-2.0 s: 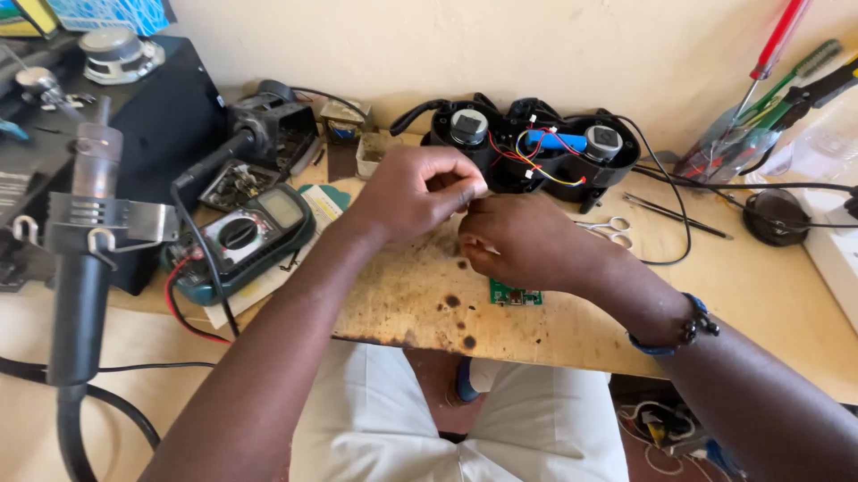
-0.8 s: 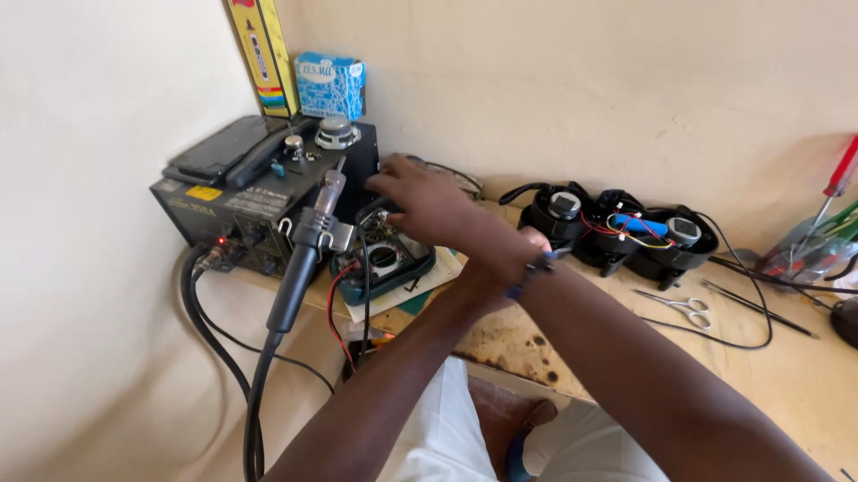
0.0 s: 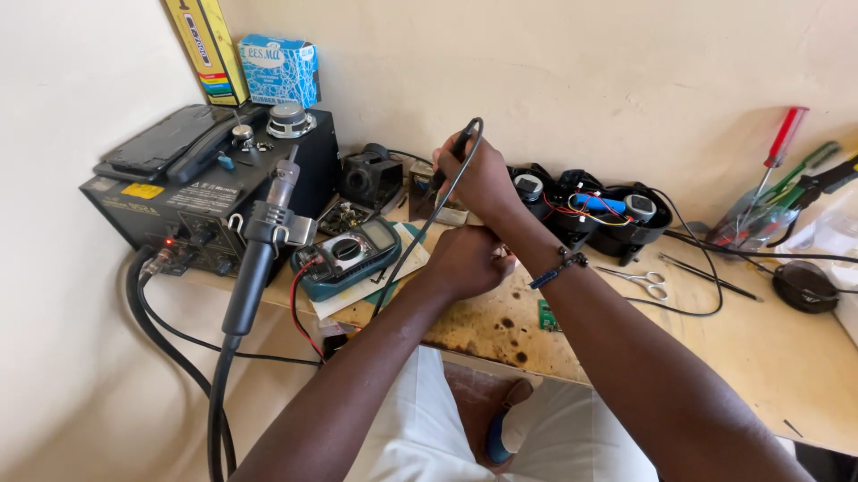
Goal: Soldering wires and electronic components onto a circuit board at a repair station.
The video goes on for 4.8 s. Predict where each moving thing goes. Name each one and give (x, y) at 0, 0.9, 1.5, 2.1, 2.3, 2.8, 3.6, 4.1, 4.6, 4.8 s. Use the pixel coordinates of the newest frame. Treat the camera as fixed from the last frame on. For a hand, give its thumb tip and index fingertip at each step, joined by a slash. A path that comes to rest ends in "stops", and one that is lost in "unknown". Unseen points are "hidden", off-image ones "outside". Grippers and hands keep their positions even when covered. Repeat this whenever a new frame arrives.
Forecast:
black soldering iron: (449, 158) (446, 163) (447, 171) (654, 192) (682, 197) (669, 229) (637, 245) stops
small green circuit board: (548, 316) (548, 316) (548, 316) (548, 316) (548, 316) (548, 316) (559, 299) stops
thin solder wire: (509, 256) (508, 254) (509, 254) (528, 260) (540, 257) (544, 256) (539, 285) (549, 316) stops
left hand: (504, 260)/(497, 263) (506, 262)/(499, 261) (508, 261)/(504, 257) (528, 268)/(531, 259) (535, 268)/(536, 258) (538, 269)/(560, 257) (541, 282)/(558, 265) (539, 319)/(531, 319) (544, 326)/(530, 326) (542, 326)/(530, 327)
right hand: (441, 152)/(441, 155) (432, 173)/(428, 176) (434, 181)/(427, 178) (701, 197)/(684, 185) (703, 203)/(698, 187) (667, 194)/(661, 205) (628, 239)/(637, 224) (621, 242)/(635, 226) stops

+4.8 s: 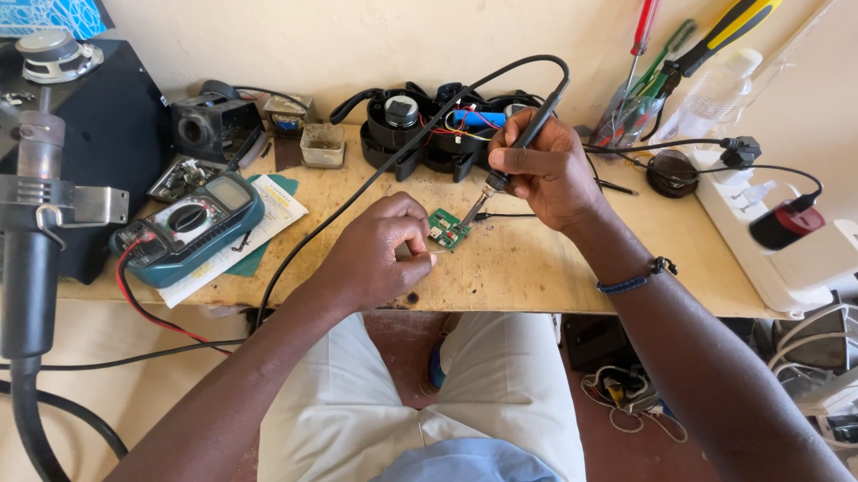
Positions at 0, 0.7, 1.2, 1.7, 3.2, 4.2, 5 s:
black soldering iron: (511, 158) (323, 81) (162, 129) (156, 156) stops
thin solder wire: (436, 253) (427, 216) hidden hidden (450, 192) stops
black USB cable: (516, 216) (516, 216) (516, 216) (516, 216) (587, 197) (572, 196) (569, 199)
left hand: (428, 260)/(416, 263) (426, 219)/(417, 224) (390, 203)/(399, 201) (372, 184)/(386, 185) (454, 198)/(455, 181) (442, 196)/(445, 189) (442, 196)/(446, 193)
right hand: (493, 157)/(509, 138) (278, 99)/(276, 86) (166, 135)/(151, 114) (276, 147)/(265, 131) (457, 198)/(452, 188) (642, 112)/(638, 113) (788, 194)/(779, 188)

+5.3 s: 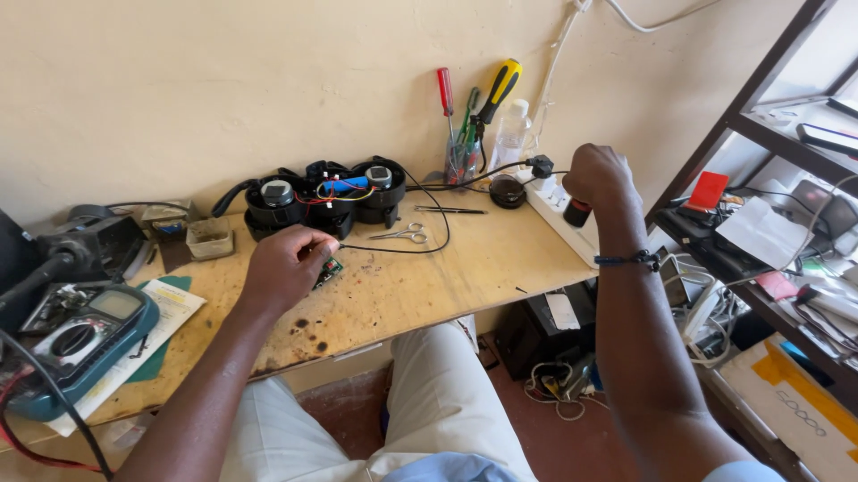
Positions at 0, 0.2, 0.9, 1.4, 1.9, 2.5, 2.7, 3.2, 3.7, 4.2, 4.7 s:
small green circuit board: (328, 270) (328, 270) (328, 270) (328, 270) (328, 270) (328, 270) (313, 265) (305, 254) (297, 240) (299, 245) (299, 247)
thin solder wire: (337, 244) (336, 245) (328, 239) (310, 225) (307, 229) (302, 247) hidden hidden hidden hidden hidden
black USB cable: (445, 222) (445, 220) (437, 216) (428, 209) (424, 206) (434, 207) (435, 209) (428, 210) (422, 208) stops
left hand: (328, 242)/(335, 239) (328, 243)/(334, 239) (321, 234)/(328, 233) (301, 223)/(312, 226) (305, 225)/(311, 231) (294, 248)/(298, 242) (327, 285)/(315, 252) (331, 274)/(308, 235) (311, 244)/(300, 221) (319, 252)/(306, 224) (322, 257)/(310, 232)
right hand: (576, 183)/(578, 184) (574, 187)/(577, 184) (460, 189)/(452, 177) (439, 224)/(439, 158) (307, 243)/(296, 219) (341, 243)/(333, 230) (344, 252)/(334, 242) (341, 246)/(330, 232) (332, 246)/(323, 233) (332, 250)/(324, 239) (332, 254)/(325, 242)

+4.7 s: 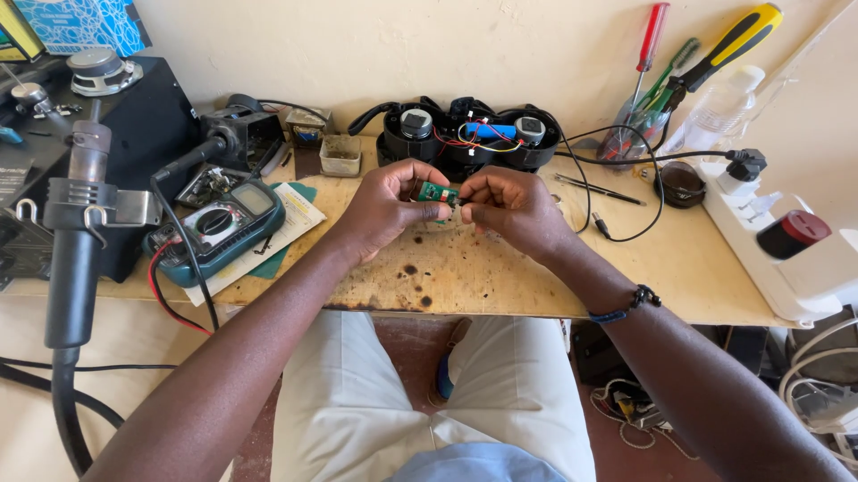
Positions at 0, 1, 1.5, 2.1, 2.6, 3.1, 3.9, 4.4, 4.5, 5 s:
black soldering iron: (192, 158) (192, 158) (192, 158) (192, 158) (192, 158) (192, 158) (192, 158) (182, 171) (180, 170) (448, 55)
small green circuit board: (437, 199) (436, 214) (437, 213) (444, 215) (460, 188) (464, 179) stops
black USB cable: (587, 190) (583, 190) (582, 188) (582, 177) (608, 171) (614, 174) (577, 110) stops
left hand: (455, 215)/(447, 183) (452, 225)/(446, 193) (454, 222)/(452, 191) (445, 198)/(450, 196) (443, 191)/(450, 169) (445, 179)/(450, 154) (441, 180)/(437, 168) (446, 178)/(447, 180) (439, 177)/(441, 176) (430, 170)/(442, 143)
right hand: (463, 213)/(459, 198) (465, 223)/(458, 208) (463, 223)/(458, 207) (481, 214)/(474, 198) (504, 185)/(496, 174) (509, 184)/(499, 173) (455, 171)/(447, 168) (211, 177)/(170, 142) (176, 188)/(144, 157) (520, 105)/(523, 71)

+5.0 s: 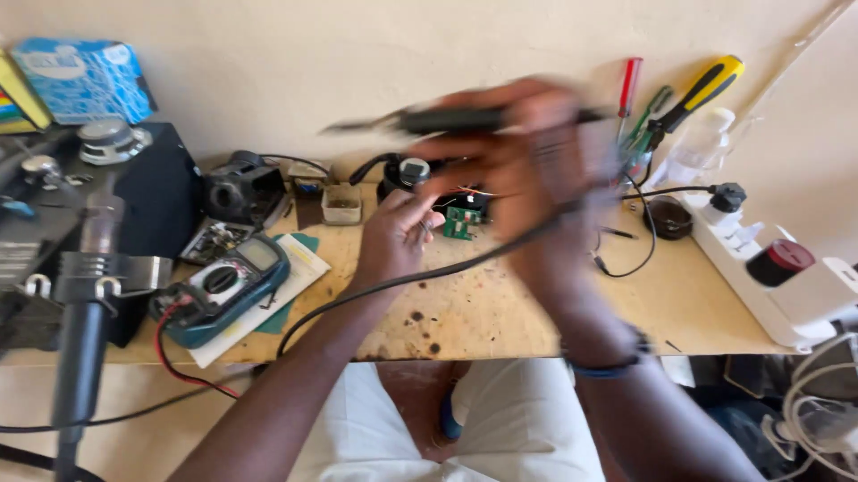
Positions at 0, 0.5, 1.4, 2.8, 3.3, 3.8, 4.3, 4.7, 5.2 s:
black soldering iron: (449, 120) (624, 143) (570, 203) (552, 227) stops
left hand: (431, 217)/(441, 192) (460, 213)/(455, 212) (466, 223)/(464, 219) stops
right hand: (518, 164)/(519, 134) (642, 132)/(646, 135) (549, 200)/(572, 191) (525, 224)/(536, 222) stops

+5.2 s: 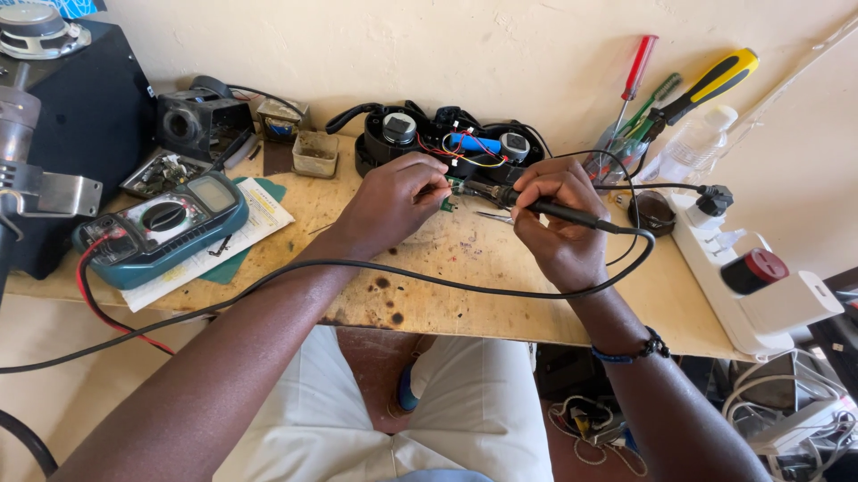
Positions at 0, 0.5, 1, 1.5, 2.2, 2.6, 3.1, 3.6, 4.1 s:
right hand: (515, 203)/(520, 200) (509, 204)/(516, 201) (509, 203)/(515, 201) (509, 205)/(515, 200) (509, 203)/(514, 200) (517, 194)/(531, 191) (518, 190)/(534, 188) (513, 193)/(528, 189) (511, 192)/(523, 188)

